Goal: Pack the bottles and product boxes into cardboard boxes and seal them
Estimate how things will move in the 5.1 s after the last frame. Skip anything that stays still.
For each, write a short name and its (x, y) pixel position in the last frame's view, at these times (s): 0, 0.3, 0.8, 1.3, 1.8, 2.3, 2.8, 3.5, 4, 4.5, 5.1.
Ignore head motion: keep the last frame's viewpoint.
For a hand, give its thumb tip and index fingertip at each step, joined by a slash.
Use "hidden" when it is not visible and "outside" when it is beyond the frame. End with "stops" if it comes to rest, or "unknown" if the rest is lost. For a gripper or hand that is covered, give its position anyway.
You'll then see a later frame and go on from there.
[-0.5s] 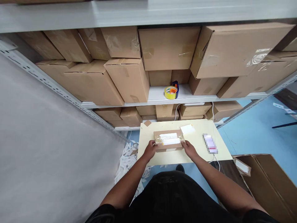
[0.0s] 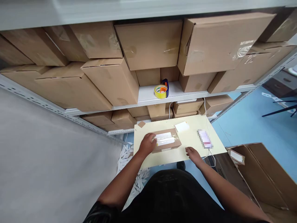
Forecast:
white adhesive label: (182, 127) (182, 127) (184, 124) (184, 124) (184, 124) (184, 122) (182, 124) (178, 125) (174, 127) (172, 128) (170, 125)
left hand: (155, 139)/(157, 137) (177, 132)/(177, 131) (182, 130)/(181, 128) (181, 129)/(181, 129) (180, 129)/(180, 129) (181, 127)/(179, 127) unknown
right hand: (186, 147)/(185, 150) (186, 147)/(185, 149) (194, 140)/(192, 142) (195, 140)/(194, 142) (195, 144)/(194, 146) (194, 143)/(193, 145) (187, 128)/(185, 125) (183, 129)/(178, 123) (181, 129)/(176, 124) (182, 130)/(176, 124) (175, 125)/(172, 118)

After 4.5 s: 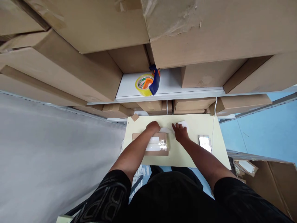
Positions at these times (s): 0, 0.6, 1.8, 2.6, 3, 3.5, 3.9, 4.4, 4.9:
white adhesive label: (165, 130) (154, 135) (144, 143) (147, 141) (147, 142) (137, 153) (136, 154) (133, 151) (135, 157)
label backing paper: hidden hidden hidden hidden hidden hidden (128, 147) (112, 156) hidden
left hand: (158, 130)/(157, 129) (146, 130)/(148, 133) (130, 157)/(132, 156) (136, 155)/(137, 155) (136, 156)/(138, 155) (135, 156)/(136, 157) (129, 159)/(129, 160) (101, 163)/(100, 166) (105, 163)/(110, 157)
right hand: (178, 133)/(173, 124) (162, 135)/(161, 124) (138, 150)/(138, 151) (142, 148)/(143, 148) (143, 149)/(144, 149) (139, 157)/(141, 153) (141, 151)/(141, 154) (142, 147)/(143, 150) (137, 151)/(140, 153)

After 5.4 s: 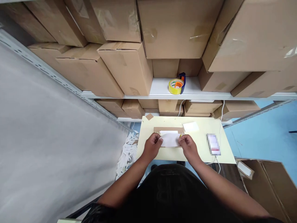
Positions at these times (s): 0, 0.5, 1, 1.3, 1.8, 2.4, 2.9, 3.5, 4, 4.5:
small taped cardboard box: (169, 134) (169, 134) (169, 137) (169, 137) (170, 128) (192, 121) (249, 134) outside (256, 184) (256, 184)
white adhesive label: (170, 141) (167, 135) (167, 137) (163, 138) (167, 128) (187, 119) (234, 131) (288, 188) (254, 181) (254, 181)
left hand: (162, 139)/(160, 141) (161, 133)/(161, 136) (158, 136)/(155, 132) (158, 136)/(157, 135) (159, 130)/(159, 126) (184, 121)/(183, 117) (268, 133)/(258, 126) outside outside/(290, 162) (252, 153)/(245, 153)
right hand: (178, 138)/(179, 140) (178, 133)/(178, 137) (183, 136)/(184, 131) (184, 138)/(181, 137) (190, 129)/(186, 129) (223, 131)/(215, 129) outside outside outside (286, 162)/(277, 157)

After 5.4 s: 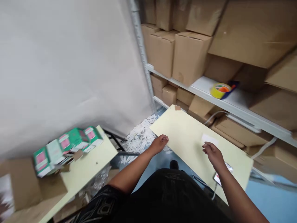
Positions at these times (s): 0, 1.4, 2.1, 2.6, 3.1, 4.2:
green product box: (78, 138) (78, 138) (77, 138) (81, 135) (112, 133) (172, 129)
left hand: (168, 139)/(168, 139) (85, 142)/(79, 143) (87, 139)/(74, 141) (76, 141)/(78, 139) (100, 146)/(108, 133) (169, 133)/(175, 124)
right hand: (204, 145)/(203, 143) (131, 139)/(133, 138) (122, 124)/(125, 125) (108, 133)/(112, 134) (107, 136)/(114, 132) (170, 134)/(174, 127)

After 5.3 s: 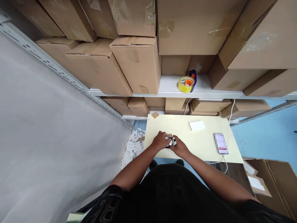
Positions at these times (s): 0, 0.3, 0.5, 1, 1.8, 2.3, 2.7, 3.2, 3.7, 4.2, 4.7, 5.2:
green product box: (170, 141) (169, 139) (168, 140) (167, 141) (168, 143) (166, 138) (167, 136) (165, 131) stops
pale blue bottle: hidden (169, 141) (168, 141) (167, 140) (171, 135) (178, 131) (181, 133) (175, 136) (176, 133) (177, 132) (177, 136) (175, 134)
left hand: (169, 140)/(168, 137) (162, 141)/(164, 132) (164, 146)/(167, 135) (166, 150)/(168, 134) (171, 149)/(168, 133) (168, 146)/(166, 132) (170, 144)/(166, 130) (172, 141)/(177, 133) (173, 140)/(176, 132) (178, 145)/(174, 132) (173, 143)/(177, 135) (178, 146)/(175, 133)
right hand: (171, 145)/(172, 136) (170, 144)/(172, 136) (169, 145)/(170, 140) (166, 145)/(170, 138) (178, 131)/(181, 126) (186, 125)/(187, 117) (189, 126)/(189, 119) (179, 126)/(176, 122) (177, 127)/(177, 125) (178, 128)/(181, 121) (179, 128)/(176, 124) (178, 129)/(179, 120)

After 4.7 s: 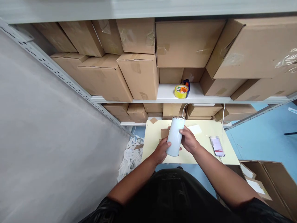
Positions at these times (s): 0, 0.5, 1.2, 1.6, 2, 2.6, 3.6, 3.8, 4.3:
green product box: (164, 134) (164, 134) (166, 140) (166, 139) (167, 140) (169, 143) stops
pale blue bottle: (175, 136) (174, 134) (175, 133) (169, 140) (168, 143) hidden hidden hidden hidden
left hand: (173, 142)/(176, 137) (177, 145)/(173, 135) (162, 143)/(161, 140) (162, 144)/(162, 143) (163, 142)/(164, 142) (167, 146)/(167, 138) (166, 149)/(170, 146) (166, 152)/(170, 146) (169, 152)/(166, 142)
right hand: (177, 129)/(174, 126) (176, 129)/(176, 122) (175, 129)/(181, 119) (166, 145)/(169, 134) (171, 150)/(173, 137) (170, 148)/(173, 139) (172, 148)/(172, 140) (172, 149)/(172, 140) (172, 151)/(170, 143)

